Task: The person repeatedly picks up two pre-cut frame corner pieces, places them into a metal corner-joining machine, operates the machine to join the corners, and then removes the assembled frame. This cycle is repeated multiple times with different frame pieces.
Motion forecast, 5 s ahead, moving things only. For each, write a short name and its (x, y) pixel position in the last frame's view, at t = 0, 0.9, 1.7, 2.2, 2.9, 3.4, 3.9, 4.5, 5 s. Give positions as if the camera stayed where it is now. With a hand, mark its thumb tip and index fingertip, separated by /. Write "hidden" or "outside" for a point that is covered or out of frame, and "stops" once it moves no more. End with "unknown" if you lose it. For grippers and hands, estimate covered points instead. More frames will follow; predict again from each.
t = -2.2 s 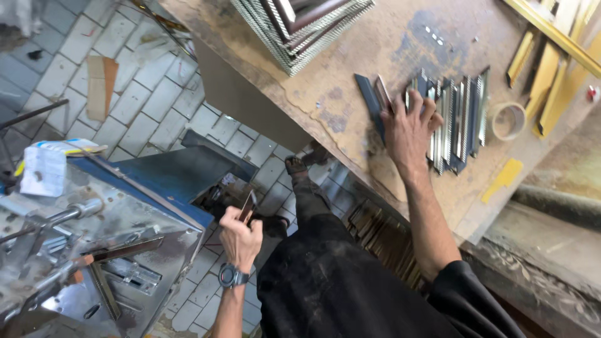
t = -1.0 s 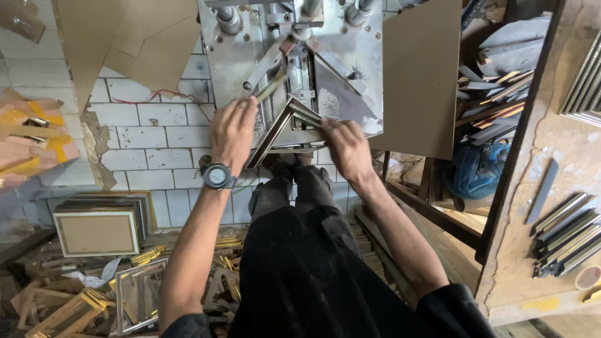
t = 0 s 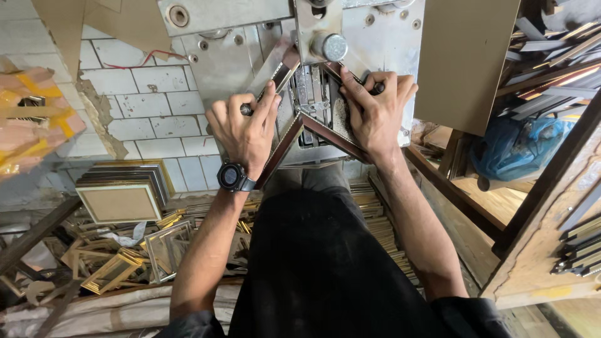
brown and silver picture frame: (302, 127) (306, 95) (321, 116) (323, 120) (321, 110) (322, 147) (325, 107) (329, 115) (329, 116)
left hand: (277, 101)/(274, 84) (315, 124)/(323, 105) (293, 104)/(286, 88) (291, 104)/(285, 89) (250, 85)/(222, 63) (292, 152)/(280, 133) (290, 77)/(295, 67) (296, 98)/(294, 83) (300, 96)/(295, 83)
right hand: (347, 89)/(345, 72) (340, 89)/(340, 70) (352, 89)/(356, 77) (350, 94)/(353, 80) (298, 104)/(281, 81) (361, 140)/(374, 122) (364, 91)/(368, 79) (363, 93)/(364, 80) (362, 91)/(362, 76)

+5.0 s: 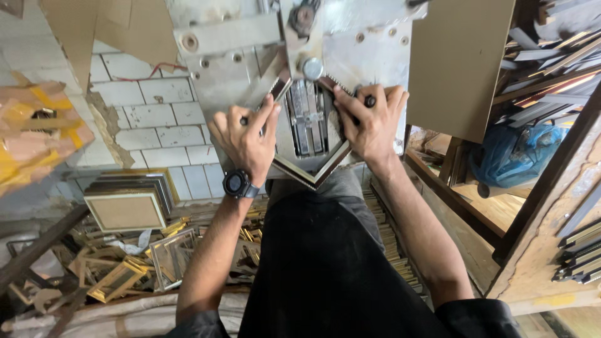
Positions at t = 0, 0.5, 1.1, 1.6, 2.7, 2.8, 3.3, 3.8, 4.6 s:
brown and silver picture frame: (310, 127) (287, 125) (501, 126) outside outside stops
mitred moulding strip: (580, 211) (580, 211) (580, 211) (580, 211) (362, 161) (335, 161) (287, 110) (284, 99) (288, 92)
mitred moulding strip: hidden hidden hidden hidden (583, 243) (587, 250) (360, 141) (333, 96) (349, 98)
left hand: (277, 109)/(271, 96) (258, 135)/(221, 115) (520, 204)/(521, 164) outside (372, 176)/(357, 162) (347, 176)/(337, 169) (274, 137)/(274, 126) (281, 121)/(277, 107) (285, 115)/(280, 100)
right hand: (338, 103)/(336, 89) (333, 142)/(363, 120) (597, 229)/outside outside (575, 242)/outside (583, 249)/(598, 251) (372, 167)/(371, 139) (351, 122)/(352, 110) (348, 105)/(346, 91)

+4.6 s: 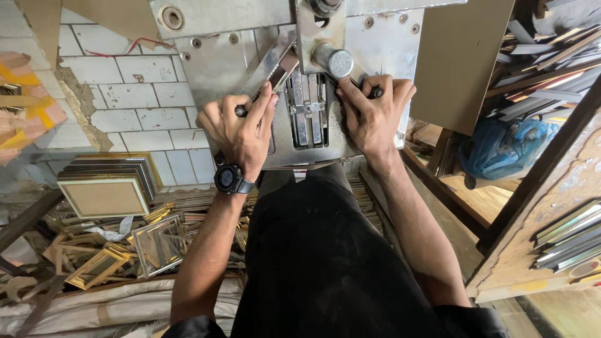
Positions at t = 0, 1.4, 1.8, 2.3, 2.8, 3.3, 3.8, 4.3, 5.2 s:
mitred moulding strip: hidden hidden hidden outside (415, 218) (262, 121) (286, 95) (298, 96) (296, 89)
mitred moulding strip: hidden hidden outside outside (415, 258) (326, 102) (344, 114) (355, 97) (349, 86)
left hand: (274, 101)/(268, 84) (215, 159)/(195, 140) (425, 190)/(418, 196) (544, 234)/(583, 248) (415, 251)/(423, 251) (237, 164)/(232, 152) (279, 119)/(276, 108) (293, 119)/(288, 103) (290, 116)/(288, 100)
right hand: (342, 92)/(340, 77) (399, 153)/(417, 141) outside outside (414, 226)/(407, 204) (347, 131)/(335, 107) (362, 138)/(369, 118) (356, 104)/(360, 92) (350, 100)/(360, 96)

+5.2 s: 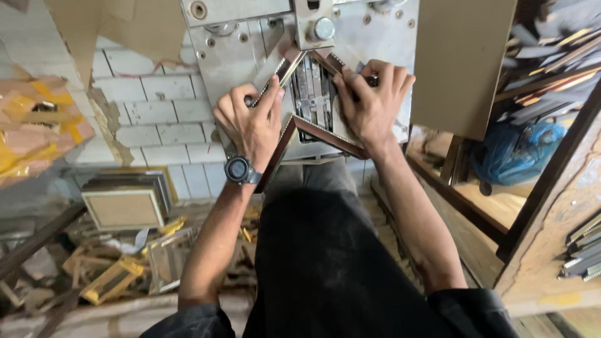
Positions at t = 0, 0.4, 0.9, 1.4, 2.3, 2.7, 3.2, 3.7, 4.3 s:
brown and silver picture frame: (299, 130) (319, 132) (320, 113) (322, 114) (319, 140) (322, 140) (319, 106) (322, 109) (294, 136)
left hand: (281, 100)/(277, 82) (292, 155)/(292, 145) (293, 99)/(286, 83) (292, 95)/(288, 80) (272, 89)/(245, 68) (287, 150)/(266, 129) (290, 90)/(285, 77) (295, 87)/(292, 70) (268, 145)/(230, 128)
right hand: (338, 83)/(347, 79) (348, 119)/(334, 103) (353, 89)/(352, 75) (351, 86)/(354, 75) (296, 123)/(284, 106) (365, 122)/(374, 125) (357, 86)/(360, 70) (359, 84)/(358, 69) (350, 136)/(375, 116)

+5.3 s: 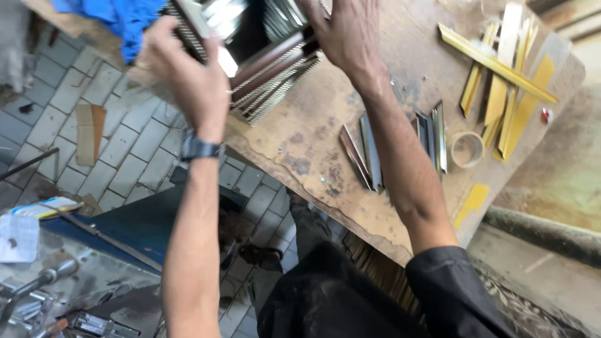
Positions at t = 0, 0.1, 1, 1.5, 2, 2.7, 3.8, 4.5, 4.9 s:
brown and silver picture frame: (249, 28) (247, 64) (247, 64) (247, 64) (247, 64) (247, 64) (247, 64) (247, 64) hidden
mitred moulding strip: (355, 158) (355, 158) (341, 180) (174, 291) outside outside hidden hidden hidden
mitred moulding strip: hidden hidden (398, 128) (317, 176) (84, 335) (82, 305) hidden hidden hidden
mitred moulding strip: hidden hidden hidden hidden hidden hidden hidden (348, 149) (335, 172)
left hand: (205, 28)/(162, 11) (184, 56)/(155, 47) (347, 179)/(347, 175) (179, 299)/(170, 288) outside outside outside (218, 278)/(209, 292) (257, 268)/(258, 265)

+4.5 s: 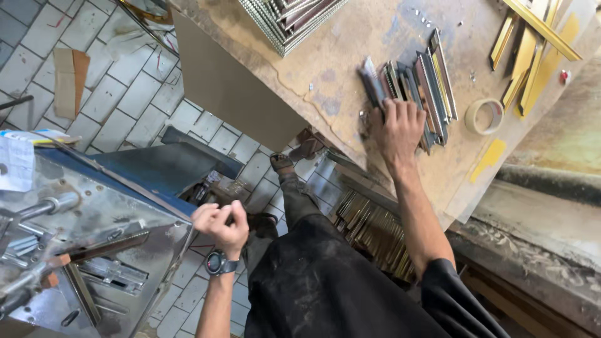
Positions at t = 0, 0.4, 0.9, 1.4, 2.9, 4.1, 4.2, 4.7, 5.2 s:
brown and silver picture frame: (80, 263) (80, 263) (80, 263) (101, 280) (137, 268) (134, 251) (133, 249) (121, 240) (149, 267)
mitred moulding strip: (372, 86) (361, 103) (173, 285) (115, 296) (98, 258) hidden hidden hidden hidden
mitred moulding strip: hidden (368, 111) (217, 235) (138, 250) (131, 219) hidden hidden hidden hidden
left hand: (233, 200)/(226, 207) (273, 192)/(277, 186) (158, 289)/(150, 285) (113, 310)/(95, 306) (114, 268)/(94, 266) (114, 259)/(91, 259) (111, 258)/(92, 257) (100, 253)/(85, 253) (98, 262)/(64, 272)
right hand: (374, 110)/(386, 100) (368, 120)/(371, 105) (234, 257)/(233, 234) (167, 247)/(137, 247) (147, 220)/(131, 218) (149, 211)/(134, 207) (151, 210)/(135, 206) (141, 205)/(125, 203) (152, 259)/(123, 258)

